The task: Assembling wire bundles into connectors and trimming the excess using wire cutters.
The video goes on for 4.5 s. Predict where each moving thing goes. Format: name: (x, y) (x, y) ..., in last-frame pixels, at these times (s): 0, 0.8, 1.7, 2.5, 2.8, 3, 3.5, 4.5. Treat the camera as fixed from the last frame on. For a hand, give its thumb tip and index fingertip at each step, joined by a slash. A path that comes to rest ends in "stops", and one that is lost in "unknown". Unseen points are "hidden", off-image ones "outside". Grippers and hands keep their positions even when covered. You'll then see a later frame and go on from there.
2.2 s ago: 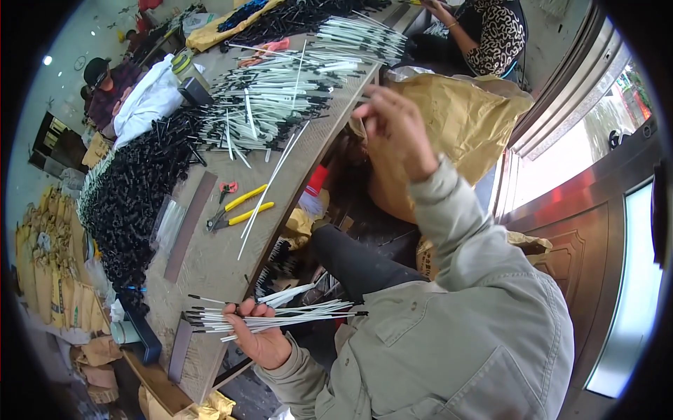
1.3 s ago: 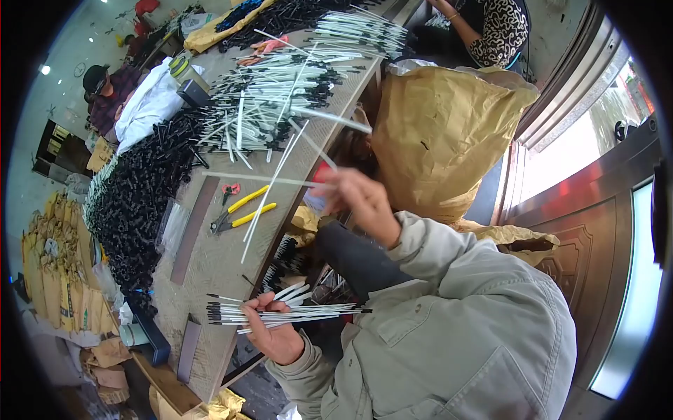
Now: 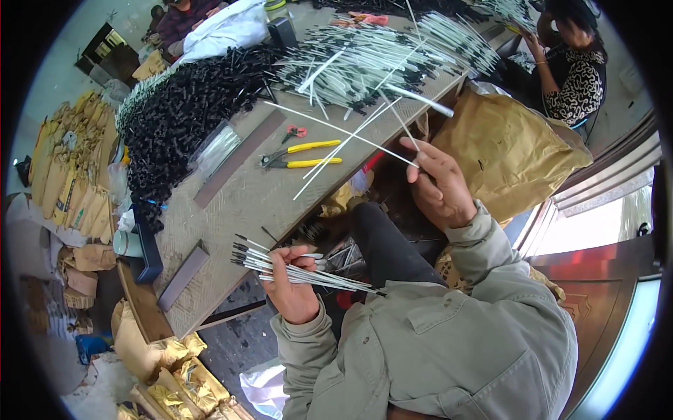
bundle of white black-tipped ribs: (294, 272) (299, 273) (258, 296) (252, 313) (268, 295) (263, 284) (274, 288) (258, 304)
white hinged rib: (384, 110) (345, 53) (349, 126) (309, 188) (276, 221) (277, 256) (286, 273) hidden
left hand: (271, 257)/(285, 248) (271, 258)/(285, 249) (229, 290)/(237, 269) (216, 318)/(221, 290) (239, 285)/(246, 264) (227, 276)/(233, 258) (210, 292)/(203, 280) (215, 316)/(225, 298)
right hand: (423, 156)/(405, 145) (451, 64)/(435, 57) (384, 200)/(370, 185) (403, 228)/(391, 221) (383, 245)/(367, 243) (377, 258)/(359, 256) (372, 257)/(350, 263) (450, 114)/(443, 109)

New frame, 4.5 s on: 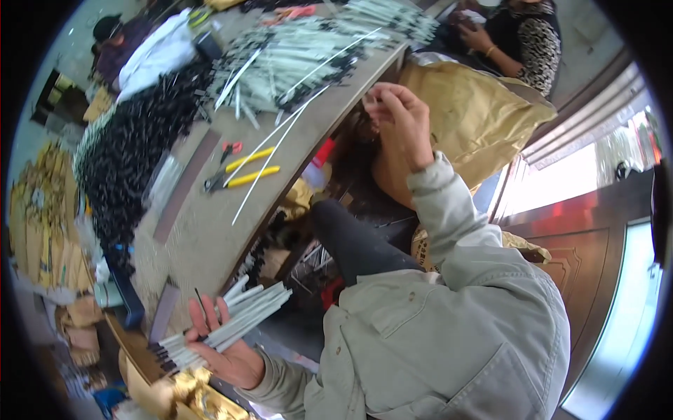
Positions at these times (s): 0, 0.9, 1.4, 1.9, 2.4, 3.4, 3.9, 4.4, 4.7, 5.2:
bundle of white black-tipped ribs: (226, 330) (237, 312) (240, 305) (238, 309) (239, 308) (231, 313) (209, 332) (225, 326) (229, 316) (226, 337)
white hinged rib: hidden hidden (349, 35) (351, 23) (388, 43) (224, 195) (210, 322) (236, 301) (243, 293) (218, 303)
left hand: (190, 349)/(195, 330) (196, 319)/(196, 299) (196, 311)/(199, 293) (196, 315)/(198, 296) (197, 311)/(201, 295) (197, 315)/(197, 293) (176, 325)/(172, 311) (185, 332)/(179, 313) (184, 328)/(190, 321) (183, 351)/(191, 349)
right hand: (387, 94)/(379, 90) (379, 58)/(383, 54) (372, 57)/(379, 52) (393, 37)/(396, 39) (456, 67)/(458, 68) (404, 258)/(400, 253) (324, 319)/(327, 319) (315, 274)/(307, 266) (322, 267)/(316, 258) (290, 196)/(284, 183)

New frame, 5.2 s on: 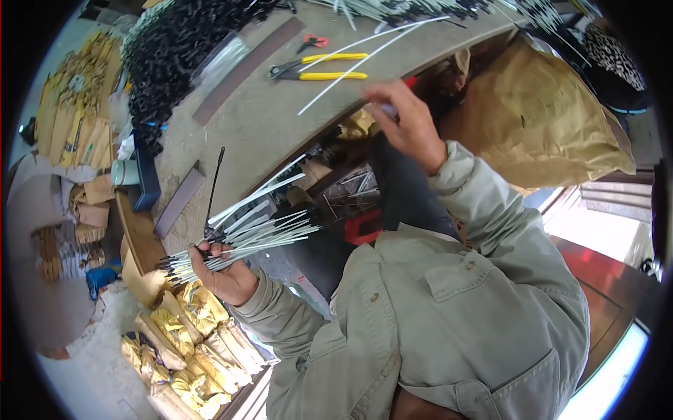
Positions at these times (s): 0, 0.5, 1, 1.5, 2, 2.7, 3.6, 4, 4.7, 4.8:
bundle of white black-tipped ribs: (240, 245) (229, 267) (236, 272) (240, 261) (222, 268) (230, 266) (226, 262) (214, 268) (229, 281) (233, 282)
white hinged rib: (244, 205) (231, 231) (226, 225) (234, 211) (236, 210) (251, 208) (249, 204) (237, 212) (239, 232) (241, 232)
yellow-handled wire cutters: (316, 68) (306, 70) (307, 68) (327, 162) (331, 137) (321, 149) (332, 133) (319, 109) (321, 116) (320, 119)
left hand: (188, 251)/(197, 250) (182, 288)/(188, 282) (192, 284)/(195, 280) (203, 264)/(205, 260) (204, 268)/(201, 263) (225, 262)/(227, 259) (219, 252)/(222, 249) (214, 253)/(217, 251) (237, 265)/(237, 262) (243, 266)/(243, 262)
right hand: (369, 111)/(367, 94) (330, 93)/(327, 67) (329, 77)/(331, 60) (345, 186)/(341, 187) (346, 168)/(337, 164) (339, 163)/(333, 162) (364, 136)/(335, 131) (345, 91)/(306, 89) (348, 109)/(311, 99) (349, 110)/(308, 104)

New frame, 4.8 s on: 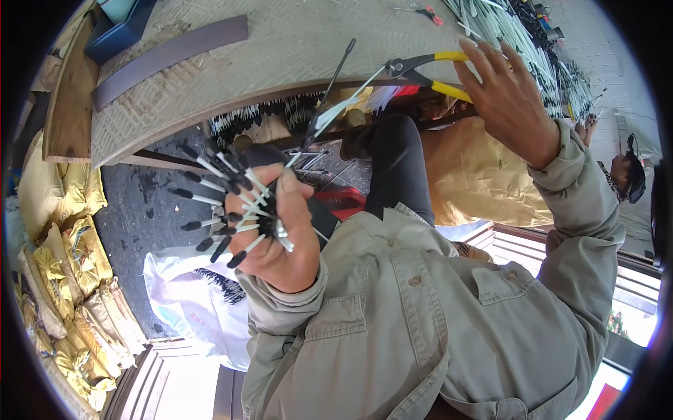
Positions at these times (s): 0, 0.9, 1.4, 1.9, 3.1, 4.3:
bundle of white black-tipped ribs: (242, 205) (228, 198) (213, 194) (303, 111) (310, 151) (390, 136)
white hinged rib: (324, 121) (277, 110) (277, 124) (381, 110) hidden hidden
yellow-handled wire cutters: (433, 72) (428, 129) (434, 97) (412, 27) (440, 36) (440, 36)
left hand: (283, 178)/(284, 173) (192, 174)/(189, 164) (156, 201)/(142, 175) (255, 62)/(255, 44) (313, 144)/(279, 72) (404, 130)/(397, 116)
right hand: (487, 88)/(465, 58) (440, 148)/(428, 135) (455, 126)/(453, 96) (426, 50)/(430, 33) (362, 160)/(358, 148) (518, 33)/(511, 36)

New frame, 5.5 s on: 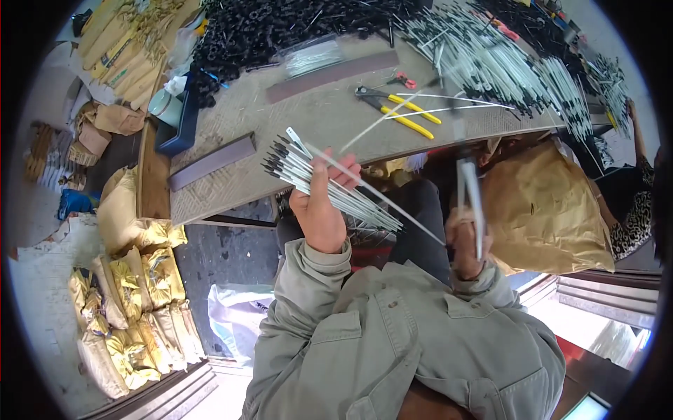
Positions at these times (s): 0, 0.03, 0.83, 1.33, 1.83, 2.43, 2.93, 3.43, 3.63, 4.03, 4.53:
bundle of white black-tipped ribs: (328, 190) (326, 192) (308, 192) (328, 188) (319, 190) (334, 195) (364, 198) (348, 215) (345, 214) (357, 211) (361, 211)
white hinged rib: (454, 142) (476, 152) (509, 163) (487, 177) (375, 189) (349, 180) hidden hidden hidden hidden hidden
thin white rod: hidden hidden hidden hidden hidden hidden hidden (568, 124) (568, 124) (565, 111) (494, 14)
left hand: (320, 165)/(332, 151) (319, 166)/(331, 152) (292, 173)/(306, 152) (355, 193)/(369, 179) (312, 169)/(329, 155) (358, 203)/(361, 177) (388, 220)/(392, 210) (370, 227)/(373, 210) (351, 226)/(347, 210) (364, 224)/(366, 204) (376, 226)/(380, 206)
right hand: (451, 223)/(443, 227) (461, 221)/(452, 225) (452, 247)/(449, 248) (433, 244)/(432, 246) (412, 241)/(411, 241) (446, 193)/(447, 177) (377, 213)/(382, 201) (435, 198)/(437, 168) (556, 156)/(554, 146) (589, 116)/(579, 109) (506, 33)/(506, 29)

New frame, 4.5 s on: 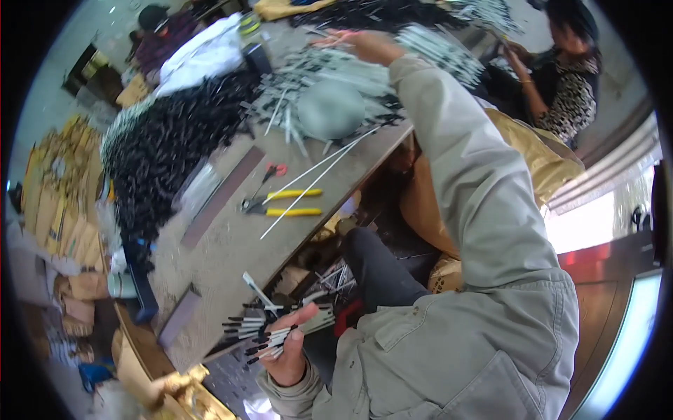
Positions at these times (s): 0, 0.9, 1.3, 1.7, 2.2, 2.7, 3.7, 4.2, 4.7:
bundle of white black-tipped ribs: (279, 328) (282, 341) (251, 347) (266, 387) (303, 397) (284, 375) (241, 302) (240, 299) (236, 303)
left hand: (297, 333)/(294, 313) (311, 340)/(310, 329) (273, 380)/(266, 352) outside/(273, 398) outside (311, 407)/(324, 400) (255, 314)/(260, 294) (248, 312)/(256, 289) (248, 308)/(249, 290)
right hand: (343, 44)/(342, 38) (301, 356)/(272, 344) (313, 336)/(284, 348) (321, 359)/(286, 352) (328, 358)/(272, 338) (315, 351)/(252, 331) (204, 189)/(199, 182) (175, 174)/(179, 168) (202, 231)/(204, 224)

